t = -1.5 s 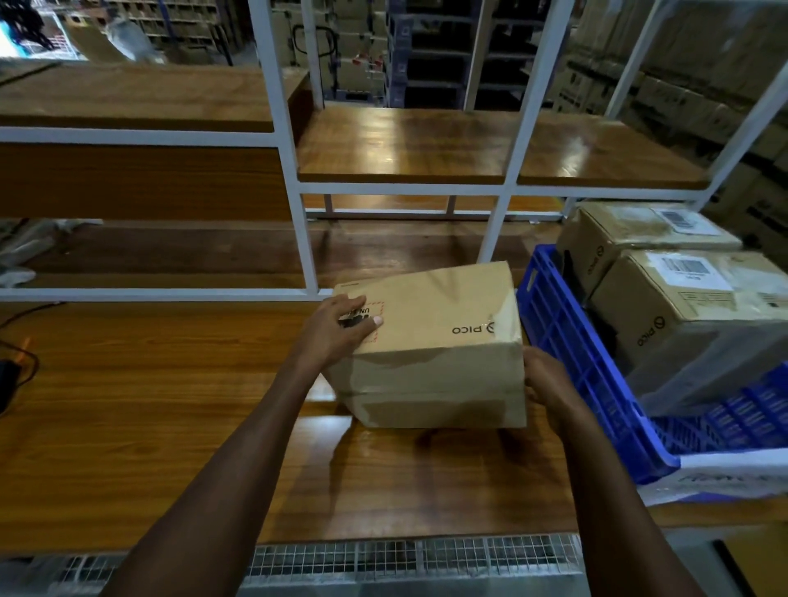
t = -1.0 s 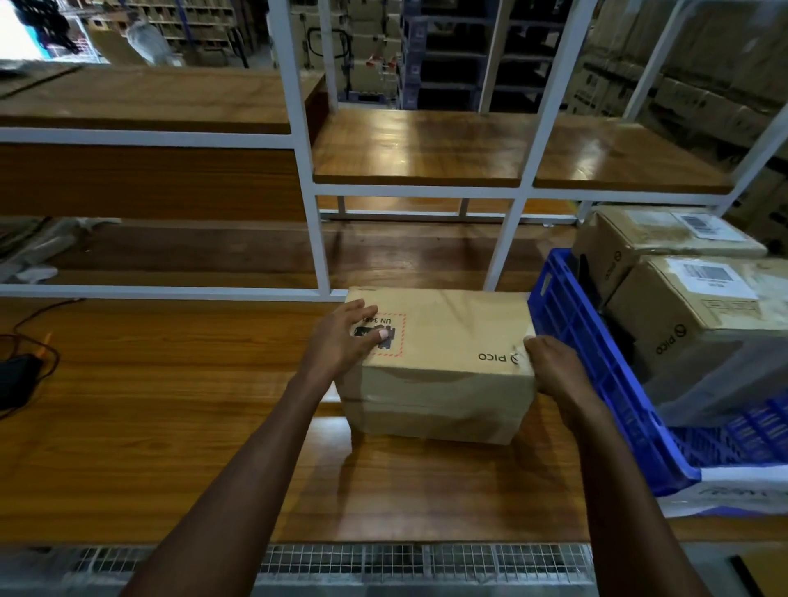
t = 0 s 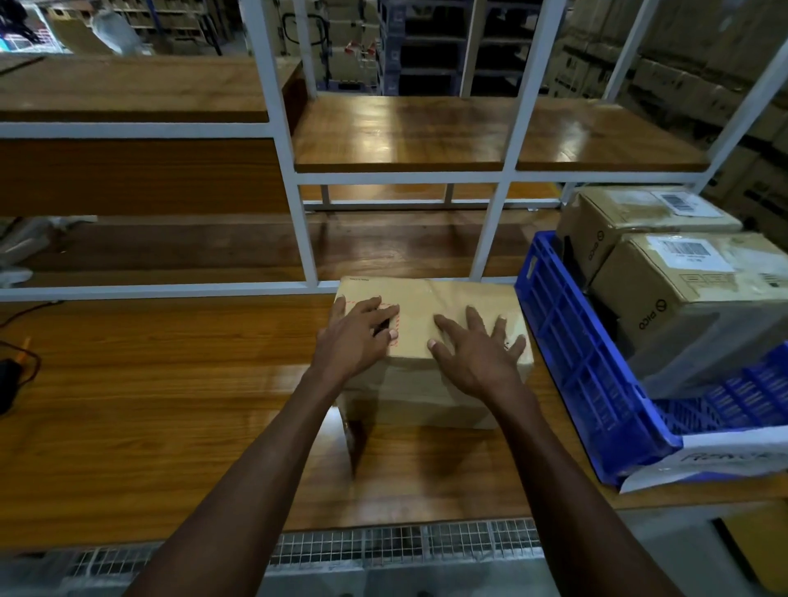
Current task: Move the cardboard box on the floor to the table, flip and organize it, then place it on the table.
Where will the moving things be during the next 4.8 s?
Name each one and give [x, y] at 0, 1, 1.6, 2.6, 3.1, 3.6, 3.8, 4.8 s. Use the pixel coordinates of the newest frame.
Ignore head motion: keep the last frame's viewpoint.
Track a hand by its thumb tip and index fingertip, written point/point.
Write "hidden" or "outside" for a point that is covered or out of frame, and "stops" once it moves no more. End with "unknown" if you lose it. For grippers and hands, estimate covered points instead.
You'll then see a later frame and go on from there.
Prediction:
PICO cardboard box with pale tape: [428, 351] [375, 320] [396, 341] [356, 326] [362, 316] [415, 347] [417, 347] [427, 365]
left hand: [394, 330]/[394, 303] [355, 273]/[382, 256] [396, 297]/[382, 268] [339, 272]/[321, 252] [281, 279]/[286, 264] [348, 334]/[356, 353] [352, 338]/[359, 353] [355, 365]/[341, 332]
right hand: [433, 339]/[438, 313] [462, 332]/[459, 325] [482, 276]/[479, 259] [445, 367]/[446, 380] [451, 343]/[448, 352] [491, 335]/[508, 329] [494, 339]/[512, 333] [502, 346]/[518, 317]

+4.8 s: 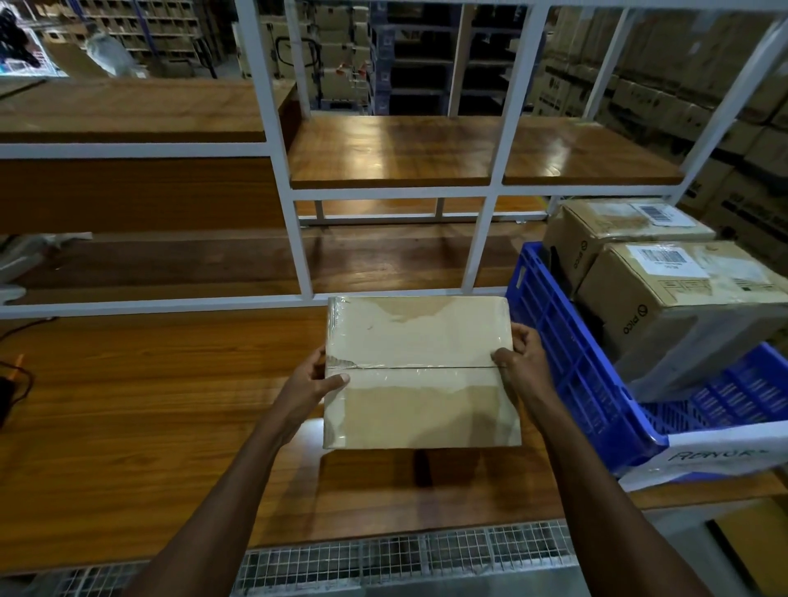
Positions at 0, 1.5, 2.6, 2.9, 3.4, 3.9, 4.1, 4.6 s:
PICO cardboard box with pale tape: [421, 372] [437, 326] [440, 311] [442, 311] [443, 314] [436, 322] [436, 322] hidden
left hand: [351, 374]/[337, 342] [375, 319]/[378, 312] [376, 301]/[388, 303] [381, 301]/[391, 305] [373, 318]/[356, 309] [381, 397]/[397, 402] [416, 454]/[432, 467] outside
right hand: [493, 352]/[507, 324] [504, 311]/[493, 305] [500, 297]/[495, 293] [501, 298]/[496, 293] [521, 311]/[528, 302] [554, 434]/[542, 426] [565, 529]/[547, 517] outside

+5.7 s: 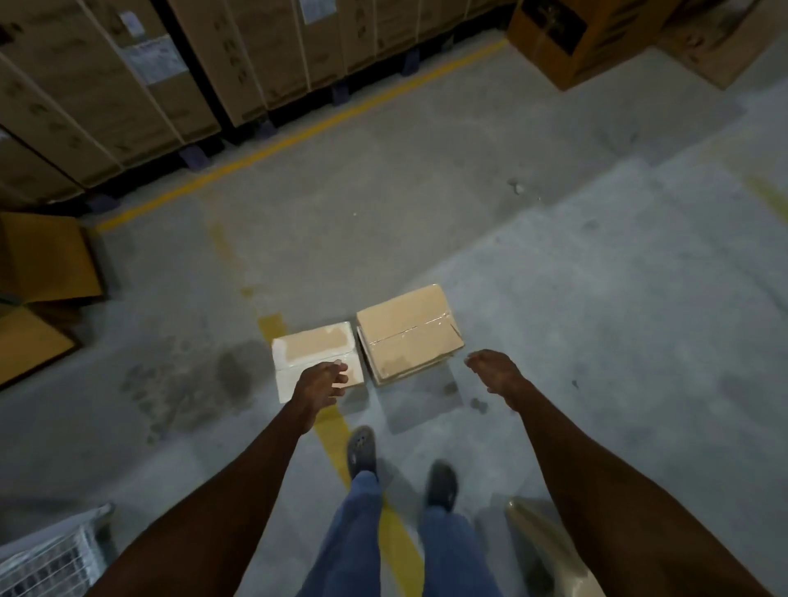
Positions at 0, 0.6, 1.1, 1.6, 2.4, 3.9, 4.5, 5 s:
brown PICO cardboard box with clear tape: [409, 332] [409, 332] [410, 335] [403, 324] [295, 419] hidden hidden outside
left hand: [339, 365]/[347, 373] [376, 337]/[373, 339] [385, 334]/[385, 340] [364, 313]/[359, 319] [184, 575]/[196, 538] unknown
right hand: [470, 363]/[469, 364] [446, 322]/[453, 318] [433, 310]/[436, 314] [434, 296]/[439, 299] [331, 360]/[322, 340] unknown

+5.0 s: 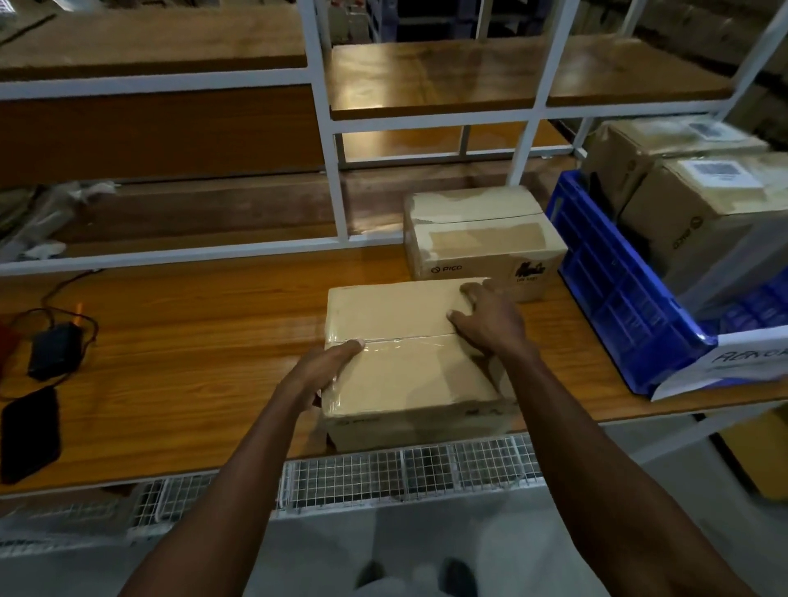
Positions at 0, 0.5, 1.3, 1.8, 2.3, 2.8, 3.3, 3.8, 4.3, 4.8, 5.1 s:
brown PICO cardboard box with clear tape: [415, 362] [419, 359] [421, 359] [423, 361] [423, 361] [423, 360] [430, 361] [429, 323] [425, 309] stops
left hand: [365, 342]/[349, 352] [404, 325]/[394, 290] [417, 351]/[404, 327] [412, 375]/[409, 349] [409, 400]/[402, 379] [393, 416]/[385, 380] [382, 369]/[349, 329] [373, 296]/[360, 267] [376, 263]/[364, 243] [414, 281]/[398, 254] [419, 296]/[408, 267]
right hand: [449, 313]/[465, 285] [447, 313]/[461, 292] [419, 365]/[425, 342] [432, 378]/[437, 347] [456, 401]/[461, 370] [462, 412]/[472, 380] [481, 359]/[496, 321] [479, 288]/[485, 262] [456, 266]/[469, 243] [436, 272]/[446, 251] [420, 283]/[433, 256]

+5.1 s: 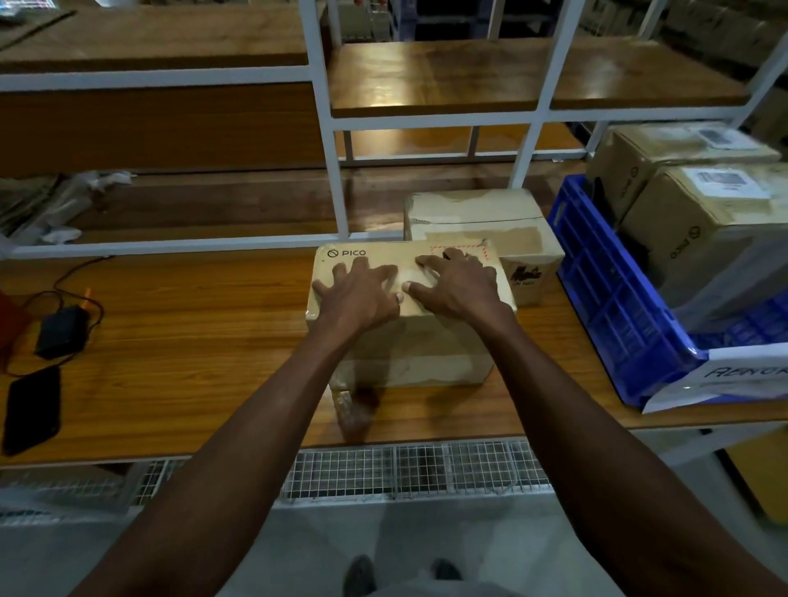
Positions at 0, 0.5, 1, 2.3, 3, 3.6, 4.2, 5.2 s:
brown PICO cardboard box with clear tape: [409, 314] [411, 315] [413, 316] [420, 356] [414, 351] [419, 351] [418, 352] [425, 348]
left hand: [403, 294]/[395, 265] [402, 302]/[396, 277] [382, 321]/[383, 291] [370, 311]/[323, 280] [387, 314]/[356, 284] [406, 329]/[392, 298] [413, 367]/[402, 336] [368, 310]/[339, 273]
right hand: [405, 282]/[422, 255] [416, 305]/[424, 281] [452, 319]/[459, 295] [471, 295]/[503, 279] [431, 312]/[453, 283] [417, 346]/[427, 314] [427, 368]/[438, 337] [475, 295]/[499, 262]

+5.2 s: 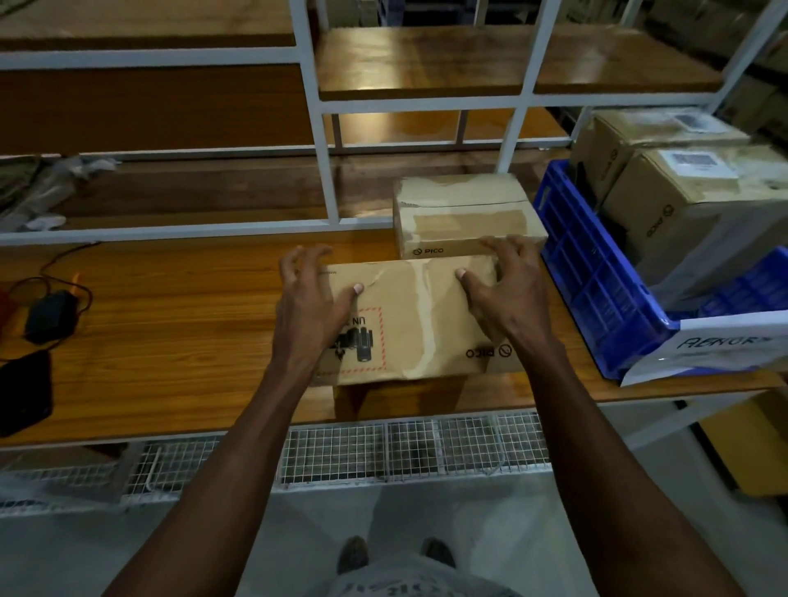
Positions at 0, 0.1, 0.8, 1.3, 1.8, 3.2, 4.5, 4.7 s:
brown PICO cardboard box with clear tape: [414, 320] [416, 307] [404, 290] [403, 290] [403, 288] [408, 283] [369, 273] [356, 272]
left hand: [358, 284]/[330, 249] [362, 287]/[341, 250] [392, 272]/[390, 245] [395, 272]/[385, 244] [412, 286]/[384, 243] [373, 235]/[368, 211] [367, 273]/[336, 219] [338, 274]/[308, 221]
right hand: [461, 269]/[484, 238] [457, 261]/[479, 234] [423, 259]/[439, 231] [463, 266]/[481, 236] [492, 268]/[483, 264] [408, 216]/[409, 183] [461, 299]/[458, 309] [453, 301]/[446, 310]

